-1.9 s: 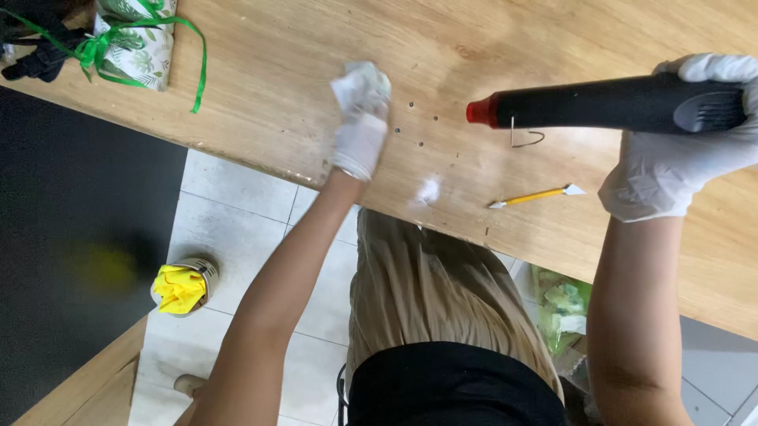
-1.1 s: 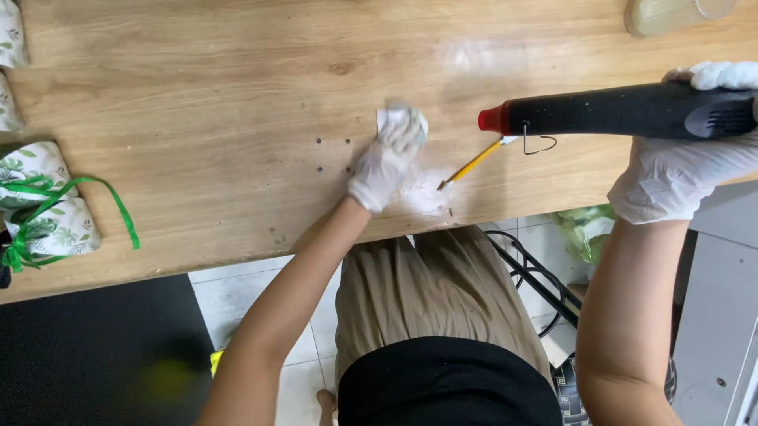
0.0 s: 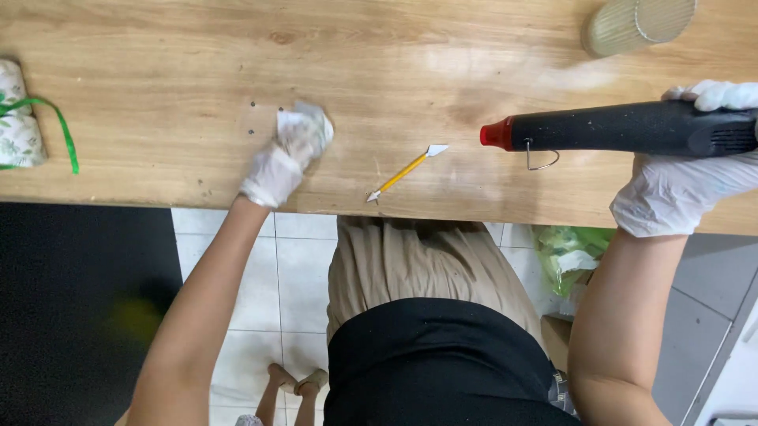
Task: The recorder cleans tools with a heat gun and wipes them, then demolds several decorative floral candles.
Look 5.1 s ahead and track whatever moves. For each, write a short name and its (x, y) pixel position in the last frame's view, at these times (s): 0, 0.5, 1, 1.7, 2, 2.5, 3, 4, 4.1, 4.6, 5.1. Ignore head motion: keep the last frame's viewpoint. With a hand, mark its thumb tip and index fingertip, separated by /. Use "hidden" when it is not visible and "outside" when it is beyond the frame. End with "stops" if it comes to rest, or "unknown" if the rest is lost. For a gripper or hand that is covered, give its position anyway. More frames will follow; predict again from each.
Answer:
black heat gun with red nozzle: (622, 128) (619, 131) (612, 148) (551, 165) (568, 167) (569, 171) (600, 192) (609, 185) (609, 183) (661, 195) (668, 160)
white tissue wipe: (304, 123) (285, 101) (335, 138) (398, 171) (394, 165) (387, 159) (385, 159) (401, 171) (410, 172) (410, 167) (450, 195)
yellow sculpting tool with white tips: (405, 172) (405, 172) (405, 172) (430, 179) (432, 175) (423, 182) (431, 179) (477, 197) stops
left hand: (302, 158)/(318, 134) (403, 169)/(355, 124) (359, 149)/(360, 135) (424, 191)/(418, 178) (422, 188)/(412, 173) (410, 190)/(409, 172) (404, 173)/(398, 175) (396, 187)/(394, 171) (402, 188)/(401, 161) (398, 178)/(399, 165) (439, 200)/(433, 191)
right hand: outside/(723, 119) (709, 106)/(691, 107) (735, 139)/(702, 138) (622, 155)/(613, 145) (643, 158)/(636, 151) (641, 161)/(634, 156) (642, 175)/(630, 166) (653, 166)/(647, 162) (660, 166)/(652, 163) (637, 152)/(643, 152) (586, 119)/(624, 109)

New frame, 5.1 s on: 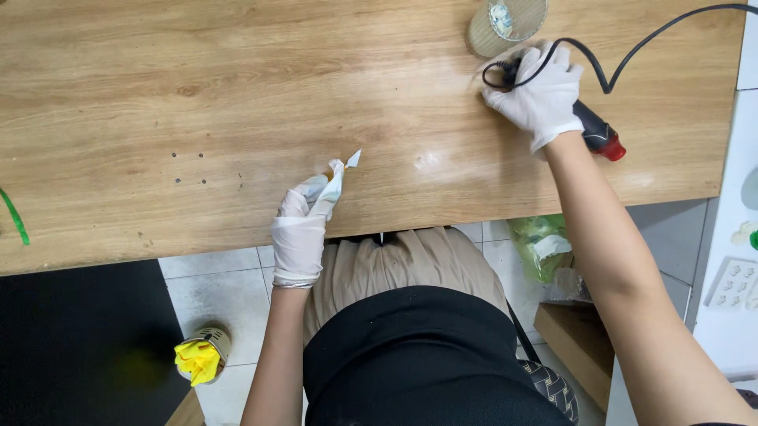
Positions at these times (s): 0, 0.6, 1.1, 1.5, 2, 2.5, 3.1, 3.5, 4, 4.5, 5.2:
black heat gun with red nozzle: (566, 109) (604, 91) (592, 135) stops
white tissue wipe: (333, 183) (353, 169) (375, 192) (377, 195) (408, 127) (370, 227) (381, 179) (394, 129) (361, 135) (375, 138) (363, 138)
yellow sculpting tool with white tips: (334, 173) (334, 173) (334, 173) (334, 173) (347, 181) (342, 189) (333, 203) (343, 189) (332, 184) (329, 179) (355, 186)
left hand: (334, 190)/(331, 182) (351, 183)/(346, 174) (372, 203)/(384, 199) (351, 163)/(350, 138) (352, 187)/(341, 181) (338, 231)/(343, 218) (328, 206)/(335, 187) (350, 201)/(351, 193) (351, 199)/(350, 184) (348, 186)/(349, 194) (367, 203)/(379, 228)
right hand: (490, 83)/(527, 64) (644, 63)/(693, 56) (394, 202)/(389, 176) (389, 182)/(389, 151) (417, 146)/(418, 138) (374, 229)/(366, 216) (374, 187)/(375, 184) (399, 123)/(396, 137) (359, 142)/(358, 140) (382, 138)/(376, 132) (368, 135)/(356, 152)

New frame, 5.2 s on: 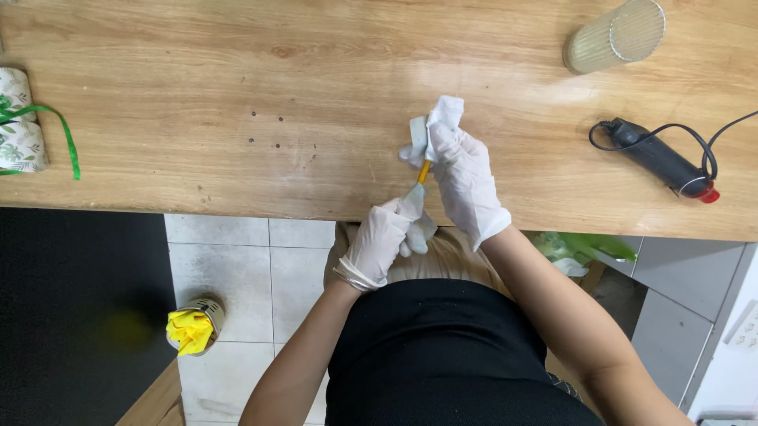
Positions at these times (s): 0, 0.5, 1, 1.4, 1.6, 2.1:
white tissue wipe: (436, 128) (432, 180) (433, 94) (410, 202) (431, 126) (530, 138)
yellow sculpting tool with white tips: (424, 172) (399, 140) (318, 177) (277, 169) (265, 161) (296, 157)
left hand: (420, 194)/(422, 222) (396, 212)/(393, 221) (318, 210)/(339, 242) (287, 210)/(289, 203) (262, 194)/(277, 221) (285, 193)/(298, 199)
right hand: (443, 125)/(424, 140) (428, 184)/(420, 186) (432, 105)/(434, 96) (431, 216)/(416, 206) (425, 154)/(422, 134) (513, 161)/(522, 136)

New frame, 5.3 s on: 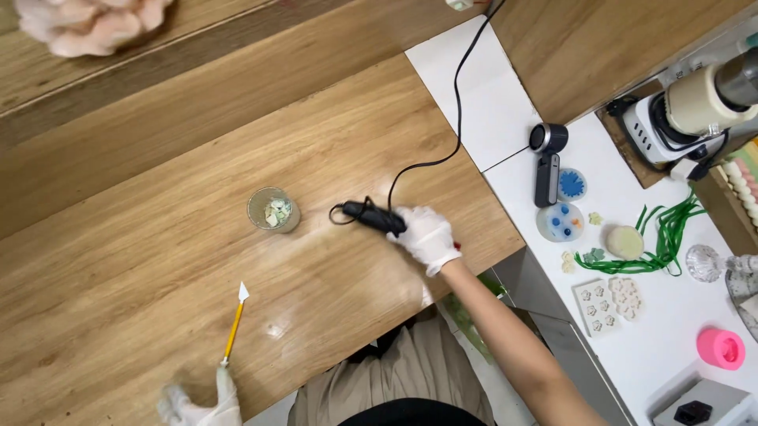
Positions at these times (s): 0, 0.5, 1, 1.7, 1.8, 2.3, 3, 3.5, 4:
black heat gun with red nozzle: (397, 225) (490, 114) (458, 117) stops
yellow sculpting tool with white tips: (235, 327) (249, 349) outside (210, 353) (234, 327) (331, 277) (499, 212) (591, 141) (636, 198)
ribbed glass jar with wax scraps: (274, 211) (274, 211) (274, 211) (331, 248) (402, 243) (654, 232) (706, 213) (703, 207) (703, 207)
left hand: (218, 374)/(169, 390) (249, 373)/(243, 372) outside (217, 387)/(213, 392) (232, 359)/(230, 366) (327, 304)/(320, 316) (493, 248)/(489, 237) (577, 163)/(563, 161) (609, 232)/(602, 238)
right hand: (387, 237)/(397, 213) (470, 121)/(491, 114) (331, 208)/(360, 142) (310, 276)/(324, 218) (377, 267)/(413, 215) (629, 223)/(687, 216) (694, 195)/outside (709, 215)/(744, 203) (679, 224)/(662, 216)

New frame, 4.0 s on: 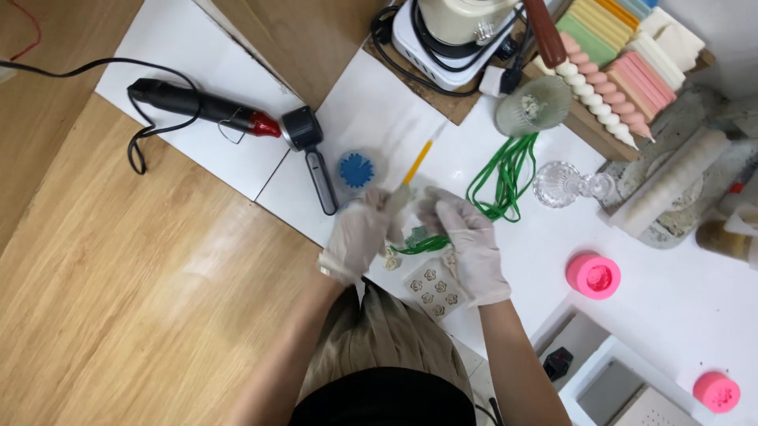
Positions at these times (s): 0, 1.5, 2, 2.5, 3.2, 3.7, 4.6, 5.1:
yellow sculpting tool with white tips: (417, 162) outside outside outside hidden hidden hidden hidden
bunch of green ribbons: (500, 187) (500, 187) (500, 187) (500, 187) (500, 187) (500, 187) (516, 199) (501, 173)
left hand: (395, 219)/(393, 226) (415, 330)/(346, 310) unknown
right hand: (442, 204)/(431, 193) outside outside outside outside (429, 390)/(439, 392) (533, 154)/(599, 151) (526, 138)/(522, 143)

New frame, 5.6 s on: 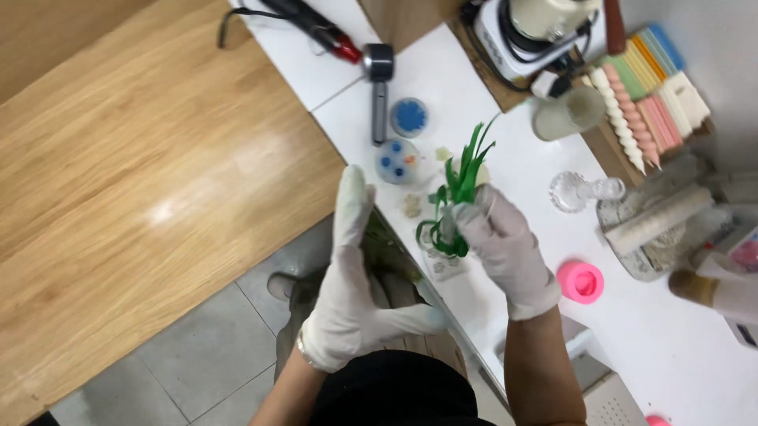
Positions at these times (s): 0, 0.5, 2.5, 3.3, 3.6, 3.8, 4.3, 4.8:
bunch of green ribbons: (458, 195) (101, 319) hidden hidden hidden hidden hidden hidden
left hand: (439, 314)/(348, 176) outside unknown
right hand: (461, 213)/(458, 221) outside/(5, 387) unknown

